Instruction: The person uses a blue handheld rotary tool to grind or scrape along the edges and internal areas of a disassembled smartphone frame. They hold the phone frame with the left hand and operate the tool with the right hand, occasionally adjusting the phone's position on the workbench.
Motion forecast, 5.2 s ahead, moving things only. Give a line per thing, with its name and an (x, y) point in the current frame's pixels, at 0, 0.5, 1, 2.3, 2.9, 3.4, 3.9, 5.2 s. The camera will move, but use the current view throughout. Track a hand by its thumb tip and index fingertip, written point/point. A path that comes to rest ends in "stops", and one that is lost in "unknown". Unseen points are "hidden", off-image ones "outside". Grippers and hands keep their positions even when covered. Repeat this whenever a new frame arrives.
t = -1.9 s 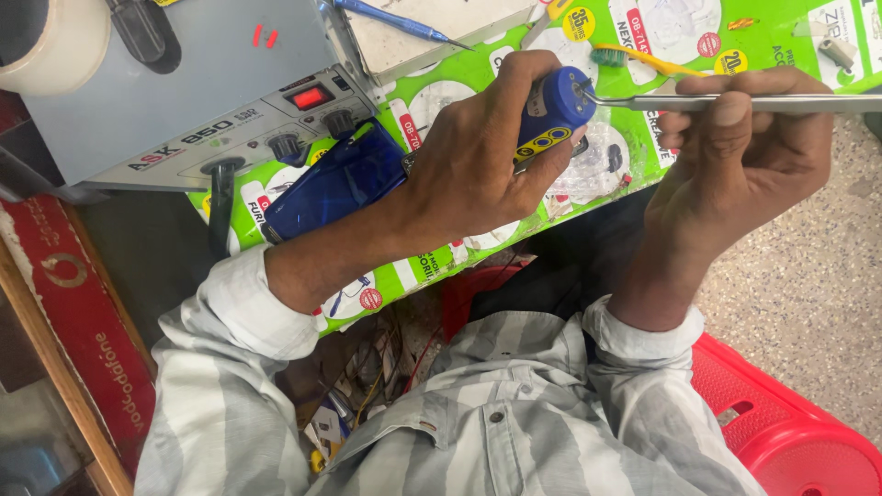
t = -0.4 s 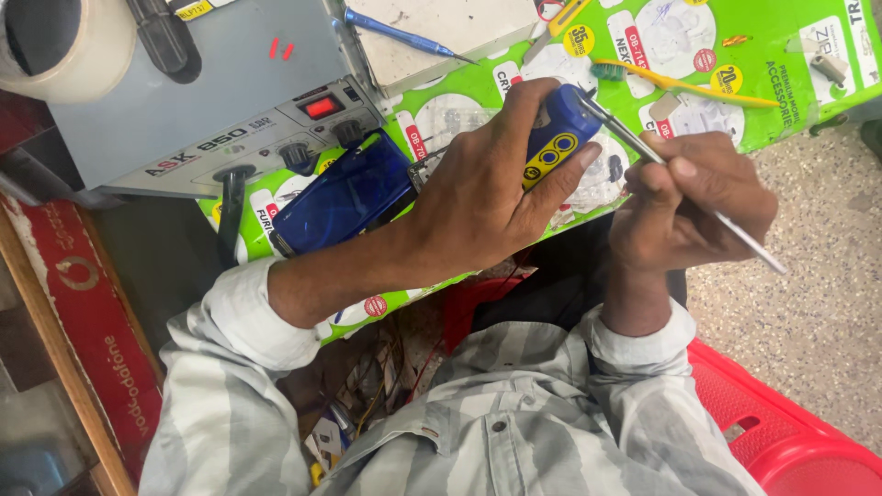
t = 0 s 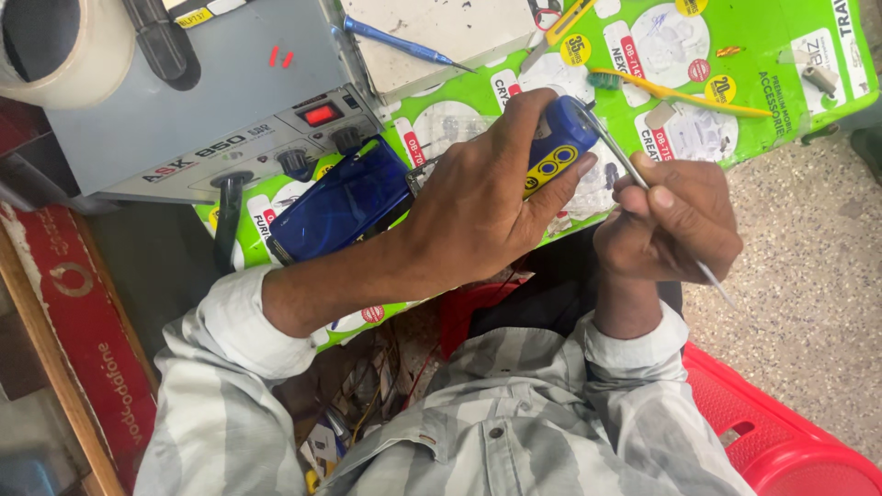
blue rotary tool: (554, 147) (546, 138) (535, 126) (476, 156) (484, 144) (487, 145) (491, 134) (487, 153)
thin metal pry tool: (657, 203) (626, 196) (683, 175) hidden hidden hidden hidden hidden
left hand: (582, 174)/(549, 103) (577, 166)/(543, 101) (574, 138)/(539, 94) (495, 125)/(505, 132) (486, 120)/(497, 106) (495, 114)/(503, 105) (503, 96)/(509, 93) (445, 99)/(477, 108)
right hand: (628, 191)/(672, 194) (601, 177)/(633, 193) (663, 146)/(676, 149) (767, 153)/(757, 163) (630, 141)/(671, 119) (595, 160)/(607, 136) (585, 165)/(598, 136) (521, 226)/(509, 222)

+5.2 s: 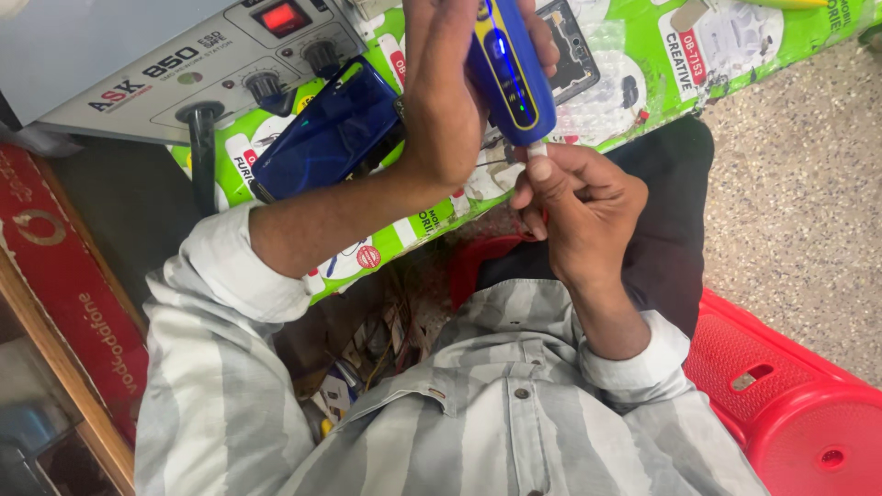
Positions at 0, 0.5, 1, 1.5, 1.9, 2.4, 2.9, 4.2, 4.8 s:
blue rotary tool: (506, 62) (534, 66) (612, 180) (540, 224) (515, 244) (517, 238) (514, 244) stops
disassembled smartphone frame: (562, 58) (562, 58) (519, 83) (510, 91) (529, 111) (529, 117) stops
red charging cable with white plug: (539, 160) (539, 195) (575, 279) (547, 293) (549, 306) (534, 298) (543, 310) stops
left hand: outside/(495, 3) (490, 34)/(525, 17) (543, 79)/(513, 21) (526, 120)/(503, 48) (546, 89)/(518, 66) (545, 90)/(531, 90) (547, 90)/(537, 92) (550, 91)/(537, 102) (548, 87)/(539, 101)
right hand: (541, 157)/(526, 154) (565, 146)/(558, 131) (660, 160)/(596, 145) (543, 213)/(511, 203) (509, 234)/(490, 219) (511, 230)/(497, 219) (511, 240)/(490, 229) stops

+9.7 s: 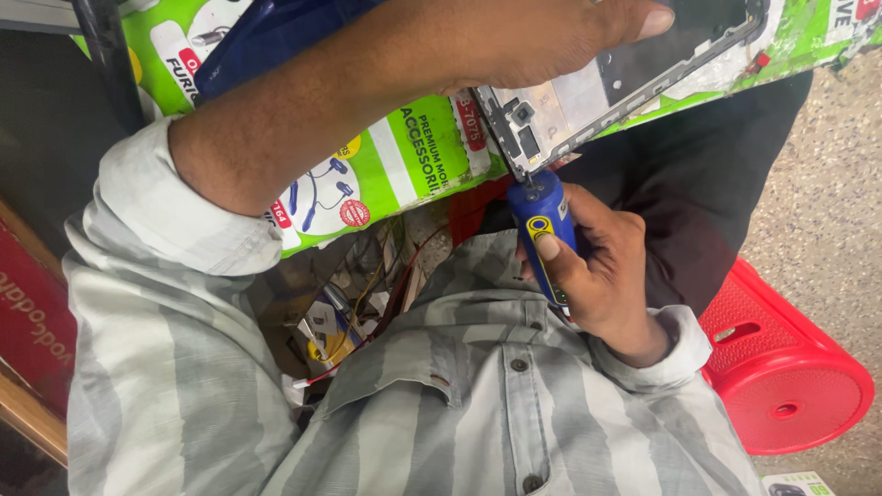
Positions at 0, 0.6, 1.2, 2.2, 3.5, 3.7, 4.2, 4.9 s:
blue rotary tool: (547, 237) (552, 234) (555, 232) (556, 231) (565, 227) (566, 227) (570, 224) (563, 223)
red charging cable with white plug: (565, 314) (567, 311) (567, 311) (568, 308) (539, 267) stops
left hand: (651, 10)/(607, 33) (651, 7)/(595, 34) (652, 6)/(599, 34) (652, 6)/(598, 34) (655, 20)/(617, 34) (660, 24)/(625, 34) (658, 21)/(618, 36) (657, 29)/(626, 37)
right hand: (540, 235)/(526, 210) (543, 230)/(531, 203) (547, 229)/(532, 200) (550, 229)/(537, 196) (559, 224)/(547, 198) (560, 223)/(547, 199) (565, 220)/(552, 196) (554, 219)/(542, 194)

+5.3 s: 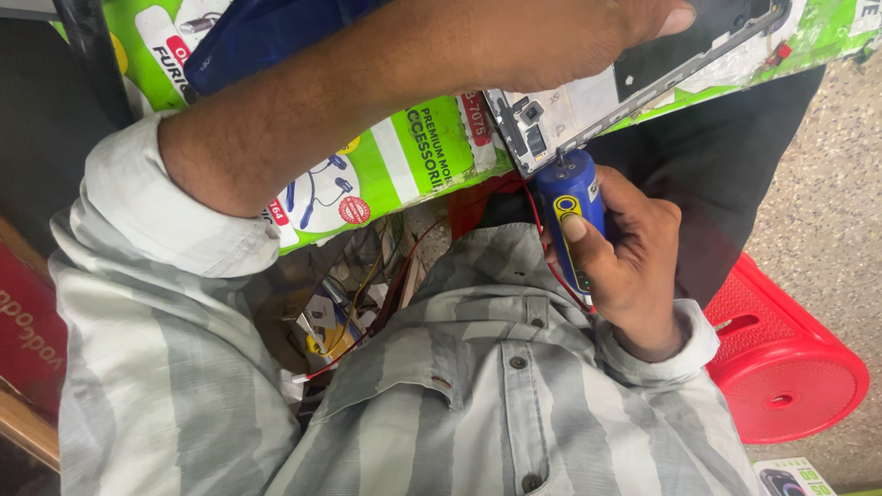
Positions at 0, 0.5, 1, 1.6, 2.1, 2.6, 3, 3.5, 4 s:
blue rotary tool: (572, 216) (575, 217) (578, 215) (587, 212) (587, 213) (588, 212) (587, 212) (599, 207) (575, 220)
left hand: (673, 11)/(628, 29) (673, 15)/(638, 15) (670, 16)/(639, 12) (671, 12)/(620, 35) (670, 15)/(631, 25) (669, 14)/(630, 18) (666, 12)/(619, 30) (665, 19)/(610, 43) (665, 32)/(637, 27)
right hand: (565, 213)/(552, 187) (568, 211)/(554, 184) (571, 211)/(556, 186) (582, 208)/(564, 184) (582, 207)/(565, 180) (583, 208)/(566, 177) (582, 209)/(567, 176) (599, 205)/(575, 184) (568, 217)/(553, 186)

